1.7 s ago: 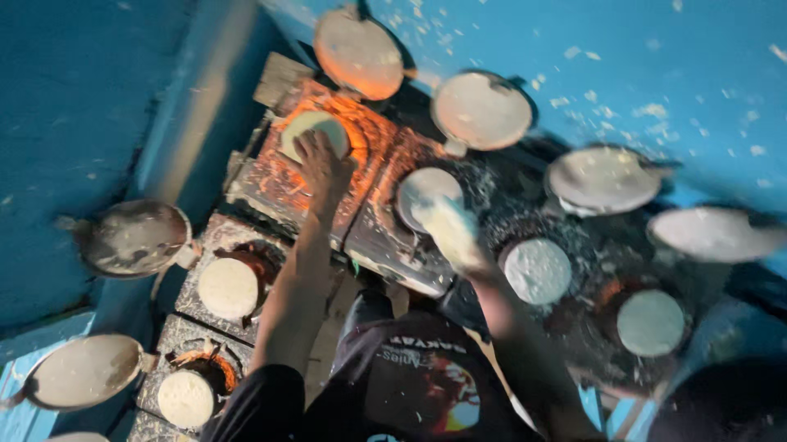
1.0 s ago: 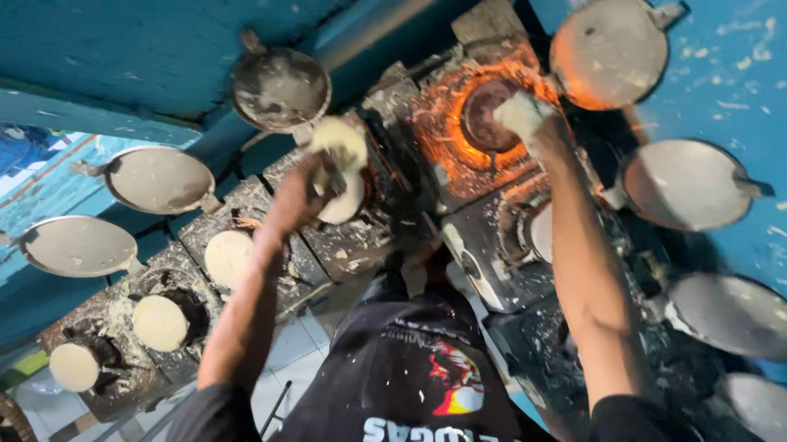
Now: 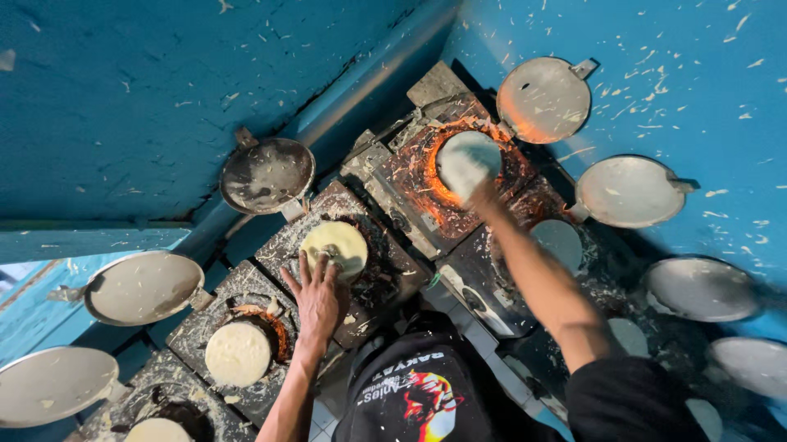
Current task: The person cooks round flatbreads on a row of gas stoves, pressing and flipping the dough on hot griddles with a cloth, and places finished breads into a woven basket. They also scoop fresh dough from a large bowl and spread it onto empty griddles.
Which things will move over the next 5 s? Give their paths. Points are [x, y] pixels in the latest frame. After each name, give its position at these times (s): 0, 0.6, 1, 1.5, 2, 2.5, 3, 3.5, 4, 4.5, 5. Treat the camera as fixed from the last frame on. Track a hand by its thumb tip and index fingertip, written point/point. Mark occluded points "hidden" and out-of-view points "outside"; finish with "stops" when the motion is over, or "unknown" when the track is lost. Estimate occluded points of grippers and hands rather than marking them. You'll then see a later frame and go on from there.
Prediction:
lump of sticky white dough: [465, 169] [420, 167] [545, 230] [340, 249] [349, 226] [345, 230] [325, 251] [368, 218] [297, 331] [272, 321] [251, 338]
stack of thin round flatbreads: [333, 249] [329, 250] [327, 248] [188, 327] [235, 346] [233, 345] [235, 344] [233, 347] [86, 421] [155, 435] [147, 435]
left hand: [331, 283]/[333, 262] [336, 290]/[330, 261] [332, 279]/[320, 256] [228, 353]/[210, 338] [262, 371]/[245, 359] [270, 367]/[248, 349] [281, 346]/[252, 337] [282, 348]/[249, 346] outside/[91, 430] outside [174, 441]/[159, 434]
right hand: [451, 182]/[450, 167] [427, 172]/[423, 151] [555, 204]/[537, 192] [330, 256]/[315, 249] [348, 249]/[361, 231] [327, 231]/[334, 207] [317, 232]/[308, 218] [390, 185]/[372, 181] [279, 332]/[275, 325] [286, 357]/[273, 338] [240, 352]/[229, 330]

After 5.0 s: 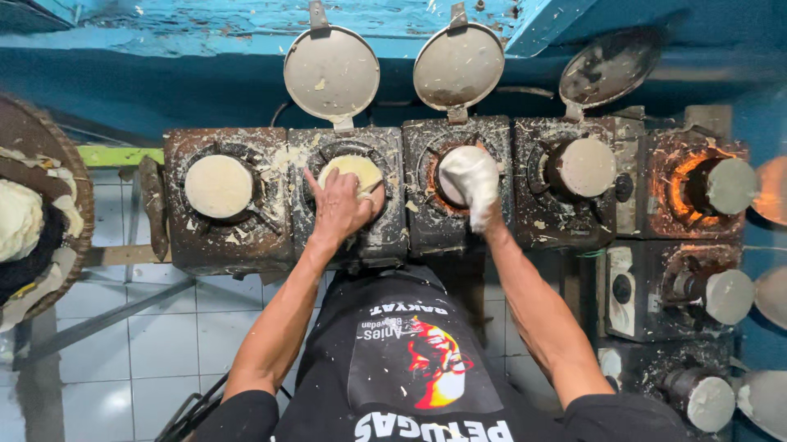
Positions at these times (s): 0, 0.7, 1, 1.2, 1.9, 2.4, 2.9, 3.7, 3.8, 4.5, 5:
lump of sticky white dough: [471, 179] [525, 163] [562, 180] [516, 199] [364, 199] [335, 206] [378, 183] [435, 190] [425, 190] [271, 209] [230, 221]
stack of thin round flatbreads: [350, 180] [347, 189] [350, 184] [326, 167] [219, 180] [222, 178] [219, 178] [220, 178] [218, 174] outside outside
left hand: [366, 201]/[355, 187] [340, 228]/[353, 199] [346, 209]/[349, 190] [313, 175]/[316, 164] [224, 219]/[225, 198] [238, 199]/[228, 179] [238, 204]/[227, 181] [245, 205]/[232, 191] [247, 195]/[226, 183] outside outside
right hand: [453, 183]/[458, 160] [545, 135]/[520, 136] [587, 159]/[550, 151] [548, 174]/[508, 173] [351, 239]/[350, 225] [330, 213]/[317, 194] [344, 180]/[351, 165] [443, 170]/[420, 160] [420, 175]/[409, 172] [276, 175]/[269, 186] [228, 202]/[218, 200]

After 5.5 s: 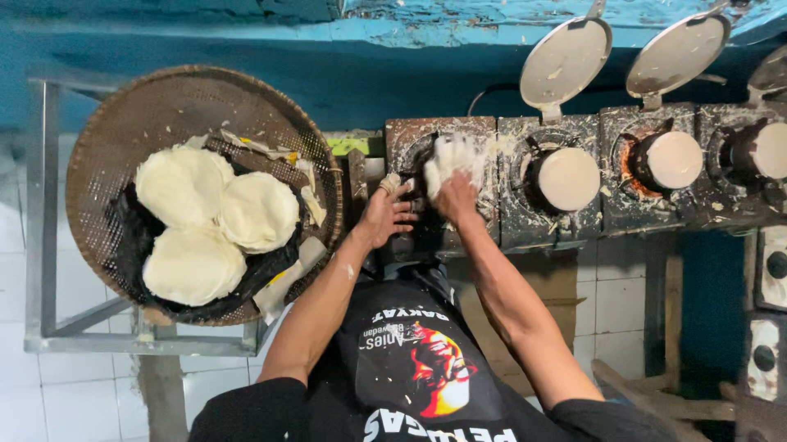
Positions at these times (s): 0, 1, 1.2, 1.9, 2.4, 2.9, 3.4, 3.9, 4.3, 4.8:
lump of sticky white dough: [454, 162] [486, 165] [465, 170] [498, 187] [714, 296] outside outside outside outside outside
left hand: [389, 178]/[414, 184] [394, 175]/[419, 183] [393, 177]/[416, 183] [398, 221]/[414, 216] [551, 288]/[546, 283] [645, 385]/[632, 385] outside outside outside outside
right hand: [438, 186]/[440, 173] [455, 159]/[456, 143] [471, 169]/[470, 147] [534, 163]/[503, 158] [769, 302]/[729, 286] outside outside outside outside outside

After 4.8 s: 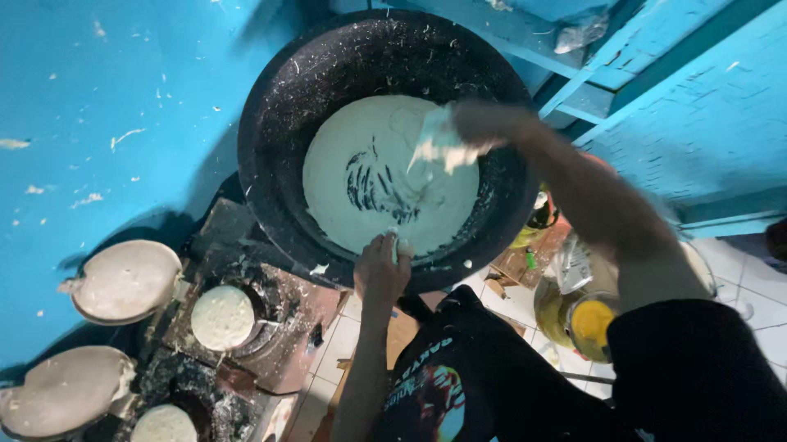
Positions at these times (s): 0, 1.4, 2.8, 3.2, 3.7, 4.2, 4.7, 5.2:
lump of sticky white dough: [443, 141] [432, 169] [215, 302] [222, 302] [221, 349] [181, 375] [280, 315] [218, 360]
stack of thin round flatbreads: [223, 318] [223, 318] [166, 439] outside outside outside outside outside
left hand: [402, 247]/[392, 233] [171, 313]/[171, 303] outside outside [207, 440]/outside [187, 437]/[173, 435] [214, 427]/[179, 431] outside
right hand: [451, 164]/[424, 158] [421, 156]/[421, 146] [213, 336]/[205, 317] [223, 317]/[218, 296] [221, 367]/[207, 353] [164, 372]/[160, 351] [246, 309]/[256, 295] [196, 374]/[203, 355]

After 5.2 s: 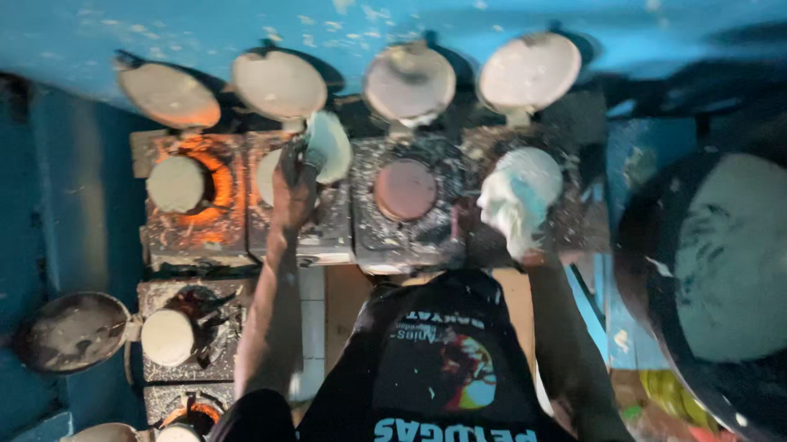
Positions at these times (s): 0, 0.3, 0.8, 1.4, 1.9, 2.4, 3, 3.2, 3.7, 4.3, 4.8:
lump of sticky white dough: [514, 206] [408, 176] [419, 171] [383, 216] [374, 200] [446, 226] [403, 171] [332, 173] [301, 181] [300, 186] [337, 156]
stack of thin round flatbreads: [327, 146] [282, 175] [286, 178] [292, 176] [288, 180] [285, 179] [112, 242] [82, 314] [148, 344] [160, 340] [167, 340]
left hand: [315, 162]/[318, 150] [290, 185]/[291, 169] [285, 210]/[287, 188] [298, 206]/[294, 187] [310, 213]/[293, 185] [310, 203]/[285, 178] [128, 261]/[112, 251] [129, 323]/[121, 316] [189, 358]/[172, 346] [199, 362]/[171, 344] [191, 362]/[178, 353]
right hand: [498, 196]/[504, 186] [393, 184]/[405, 170] [395, 192]/[406, 178] [368, 229]/[368, 211] [370, 180]/[380, 168] [439, 211]/[443, 202] [390, 154]/[384, 143] [316, 173]/[307, 163] [293, 207]/[294, 188] [281, 195]/[284, 179] [314, 173]/[325, 160]

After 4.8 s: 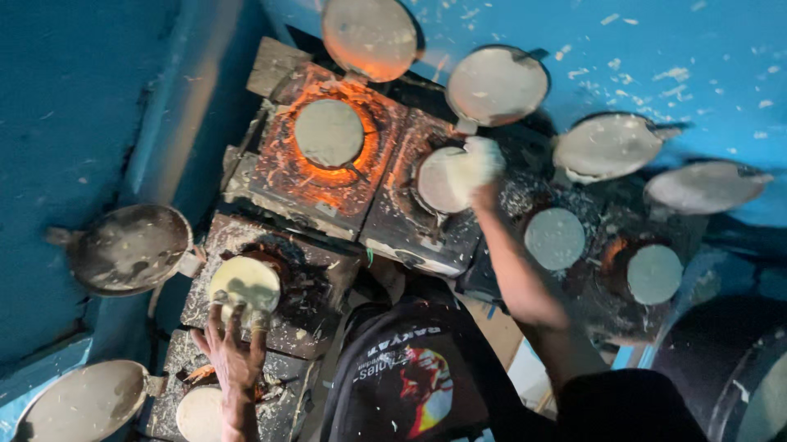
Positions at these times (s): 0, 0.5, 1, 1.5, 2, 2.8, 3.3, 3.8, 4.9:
lump of sticky white dough: [475, 167] [528, 157] [555, 176] [470, 151] [329, 122] [331, 115] [299, 160] [356, 178] [262, 243]
stack of thin round flatbreads: [245, 290] [254, 287] [242, 287] [242, 287] [236, 289] [236, 285] [240, 285] [239, 284] [194, 423]
thin round flatbread: [328, 133] [328, 133] [325, 128] [193, 157] hidden hidden hidden hidden hidden
left hand: [260, 322]/[241, 304] [264, 282]/[244, 262] [362, 154]/[337, 122] [207, 181]/[194, 176] [270, 313]/[251, 298] [276, 298]/[256, 289] [280, 304]/[256, 294] [269, 305]/[250, 291] outside/[211, 433]
right hand: [444, 172]/[456, 164] [523, 137]/[522, 136] [591, 149]/[554, 147] [442, 146]/[433, 147] [338, 153]/[343, 144] [327, 128]/[329, 120] [298, 179]/[287, 175] [352, 140]/[329, 136] [265, 256]/[276, 246]

